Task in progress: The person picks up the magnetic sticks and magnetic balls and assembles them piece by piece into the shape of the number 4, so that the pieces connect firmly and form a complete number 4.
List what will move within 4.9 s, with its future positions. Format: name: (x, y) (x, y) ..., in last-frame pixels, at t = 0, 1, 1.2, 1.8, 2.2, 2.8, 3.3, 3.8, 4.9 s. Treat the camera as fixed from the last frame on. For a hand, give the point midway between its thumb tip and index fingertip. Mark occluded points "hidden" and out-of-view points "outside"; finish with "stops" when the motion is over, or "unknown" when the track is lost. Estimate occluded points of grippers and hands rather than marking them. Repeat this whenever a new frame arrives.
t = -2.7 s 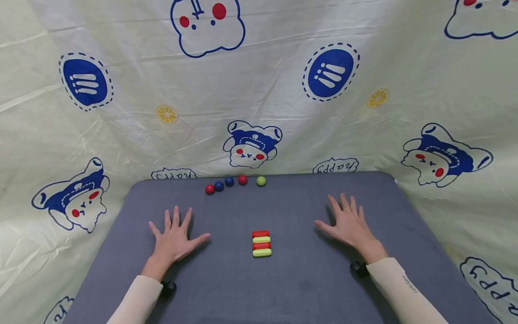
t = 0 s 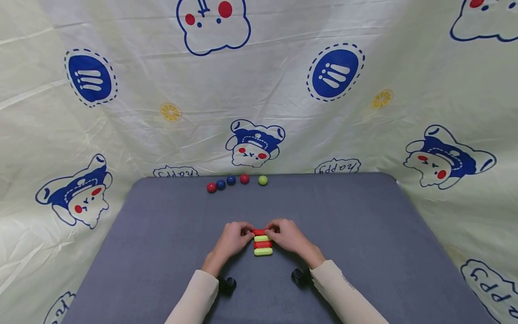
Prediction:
red magnetic stick: (260, 232) (260, 221) stops
left hand: (264, 231) (265, 220) (265, 217) (265, 216) (265, 217) (265, 216) (259, 212) (237, 198) (220, 183)
right hand: (275, 230) (274, 220) stops

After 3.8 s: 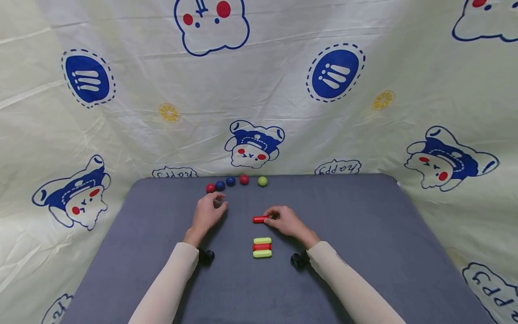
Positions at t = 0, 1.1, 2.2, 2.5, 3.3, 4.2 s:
red magnetic ball: (210, 188) (210, 188) (213, 188) (219, 191) (244, 216) (246, 219)
left hand: (236, 199) (219, 184) (223, 187) (229, 189) (254, 214) (256, 217)

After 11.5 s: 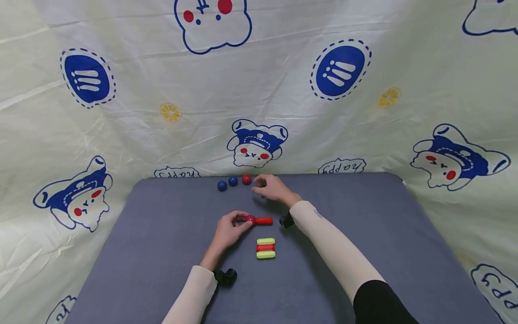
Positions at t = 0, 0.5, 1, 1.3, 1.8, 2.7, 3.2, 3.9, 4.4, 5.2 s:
red magnetic ball: (247, 180) (247, 180) (247, 180) (246, 179) (247, 184) (256, 195) (262, 199) (275, 211) (279, 215) (280, 217)
right hand: (262, 186) (261, 177) (255, 177) (254, 177) (254, 183) (265, 193) (270, 197) (284, 208) (288, 213) (288, 216)

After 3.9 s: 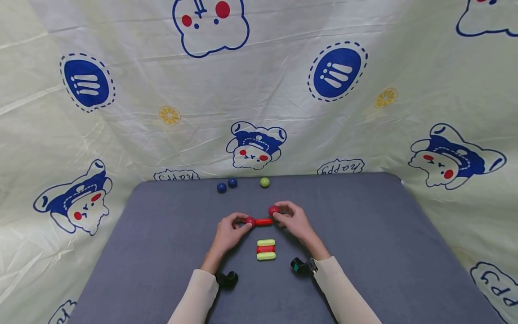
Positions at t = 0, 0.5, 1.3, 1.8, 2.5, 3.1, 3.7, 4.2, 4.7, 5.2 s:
red magnetic ball: (250, 222) (251, 222) (250, 222) (251, 222) (250, 222) (250, 222) (250, 220) (250, 216) (249, 213) (247, 212)
red magnetic ball: (274, 212) (279, 216) (280, 218) (280, 220) (278, 221) (278, 221) (277, 223) (276, 224) (271, 227) (264, 231)
right hand: (283, 209) (288, 214) (288, 217) (288, 218) (287, 219) (287, 219) (288, 221) (286, 224) (282, 226) (275, 230)

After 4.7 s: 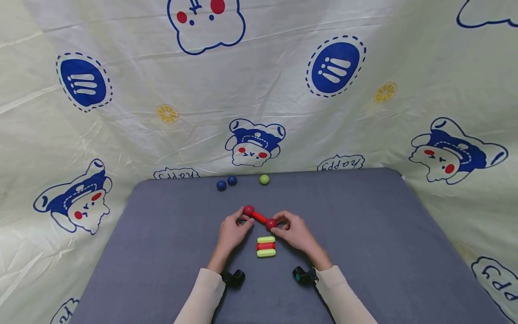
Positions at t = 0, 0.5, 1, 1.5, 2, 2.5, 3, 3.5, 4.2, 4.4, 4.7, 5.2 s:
red magnetic ball: (248, 211) (247, 209) (254, 207) (259, 207) (252, 205) stops
red magnetic ball: (271, 224) (264, 228) (259, 231) (259, 232) (255, 230) stops
lime green magnetic stick: (266, 239) (266, 239) (266, 239) (266, 239) (266, 239) (264, 240) (265, 239) (267, 234) (270, 229) stops
left hand: (258, 212) (258, 212) (264, 216) (269, 223) (263, 224) stops
right hand: (281, 223) (274, 227) (273, 229) (279, 229) (279, 234) (278, 237) (279, 237) (282, 232) (285, 228) stops

